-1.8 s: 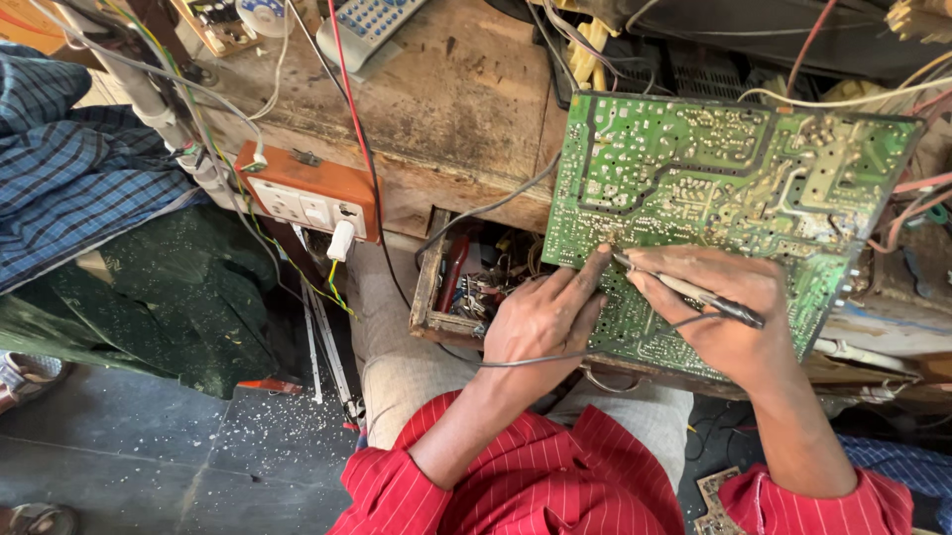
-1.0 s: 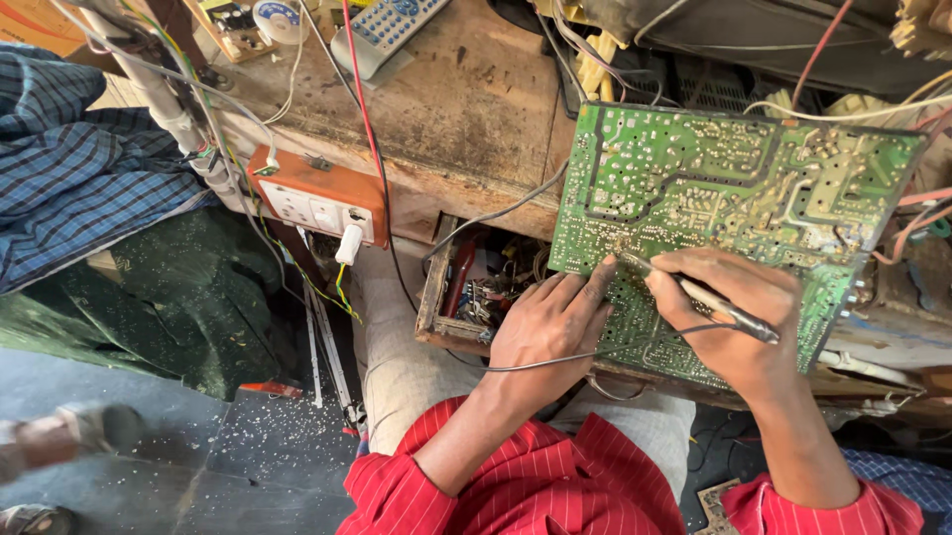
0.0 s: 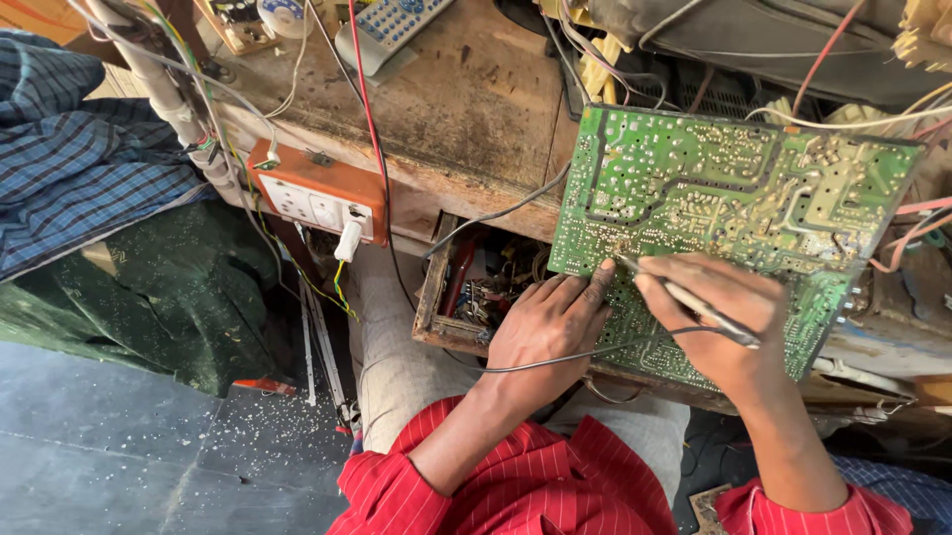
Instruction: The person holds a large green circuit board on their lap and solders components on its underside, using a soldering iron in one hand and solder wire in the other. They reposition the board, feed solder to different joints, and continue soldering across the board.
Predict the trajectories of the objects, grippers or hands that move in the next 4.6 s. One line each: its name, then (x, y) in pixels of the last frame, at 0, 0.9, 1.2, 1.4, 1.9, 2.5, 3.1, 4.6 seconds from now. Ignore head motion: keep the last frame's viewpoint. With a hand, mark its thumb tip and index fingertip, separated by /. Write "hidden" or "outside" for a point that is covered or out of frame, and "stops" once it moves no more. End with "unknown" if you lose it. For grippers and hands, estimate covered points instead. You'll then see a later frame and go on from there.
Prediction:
soldering iron with pale handle and black end: (687, 299) (693, 299) (689, 300) (690, 305) (684, 312) (687, 307) (668, 323) (685, 303)

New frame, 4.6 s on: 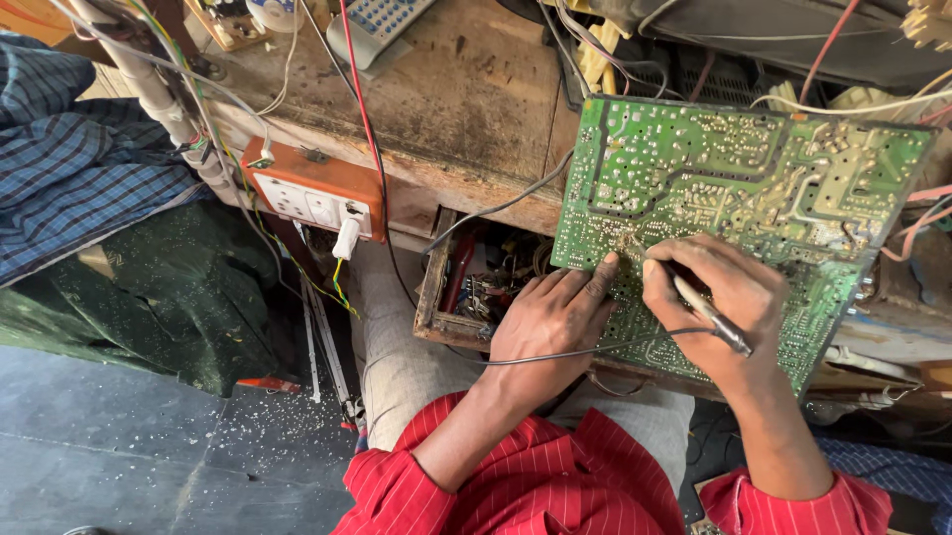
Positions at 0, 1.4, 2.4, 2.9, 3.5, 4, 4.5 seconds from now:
soldering iron with pale handle and black end: (689, 296) (711, 274) (634, 316) stops
left hand: (609, 313)/(612, 253) (601, 318)/(611, 250) (595, 329)/(608, 256) (592, 325)/(605, 264) (588, 327)/(606, 262) (590, 329)/(605, 262) (589, 326)/(603, 275)
right hand: (656, 256)/(664, 245) (662, 248)/(657, 238) (618, 268)/(626, 264) (616, 265)/(626, 258) (614, 268)/(628, 269) (613, 266)/(626, 267) (614, 270)/(627, 256)

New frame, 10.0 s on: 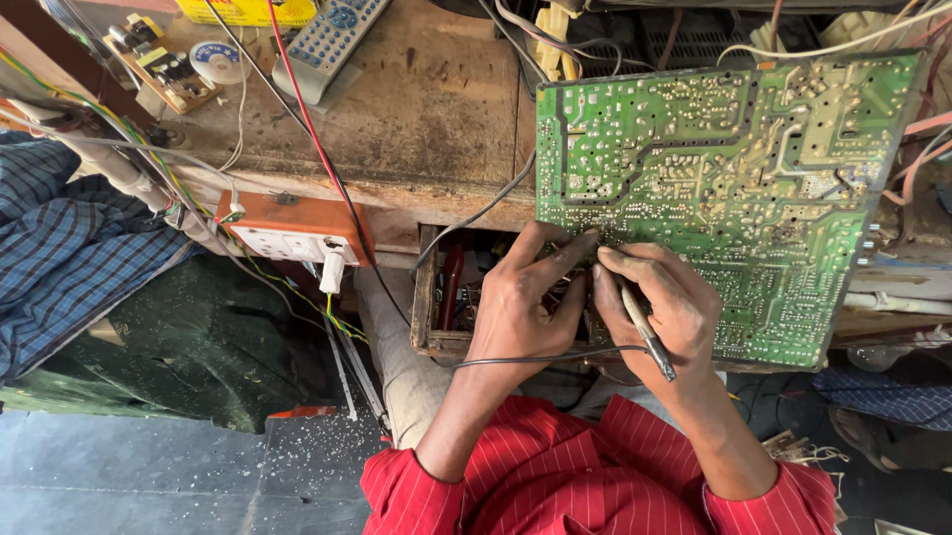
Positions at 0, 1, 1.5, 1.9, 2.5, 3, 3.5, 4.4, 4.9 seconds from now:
soldering iron with pale handle and black end: (637, 314) (636, 310) (672, 328) (749, 210) (714, 176) (712, 181) (660, 169) (719, 231) (712, 242)
left hand: (581, 282)/(598, 232) (576, 282)/(597, 231) (575, 278)/(570, 267) (614, 316)/(601, 306) (616, 315)/(604, 311) (616, 313)/(604, 309) (614, 310)/(604, 303) (592, 320)/(604, 270) (592, 318)/(603, 271)
right hand: (601, 269)/(606, 252) (598, 269)/(606, 247) (613, 309)/(619, 281) (668, 217)/(680, 197) (643, 202)/(672, 181) (641, 202)/(668, 188) (612, 210)/(630, 194) (651, 232)/(658, 214) (647, 232)/(660, 220)

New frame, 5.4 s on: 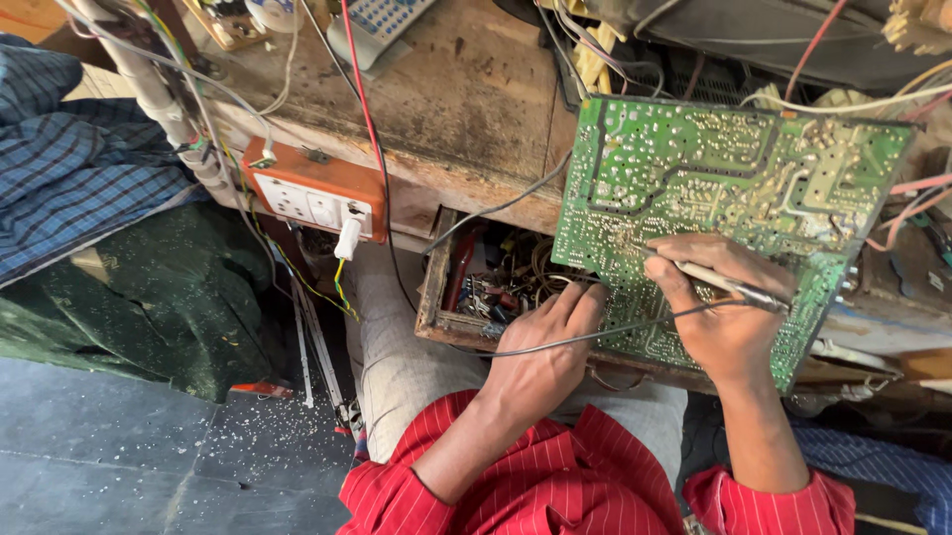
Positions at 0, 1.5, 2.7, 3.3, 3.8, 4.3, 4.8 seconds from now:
soldering iron with pale handle and black end: (712, 278) (704, 277) (677, 318) (635, 326) (639, 321) (642, 321) (669, 288)
left hand: (584, 327)/(597, 290) (588, 326)/(590, 294) (560, 335)/(577, 299) (555, 338)/(569, 302) stops
right hand: (647, 258)/(659, 251) (637, 262)/(644, 248) (640, 290)/(650, 270) (609, 289)/(618, 273) (612, 291)/(620, 273) (613, 290)/(621, 272) (625, 267)/(630, 252)

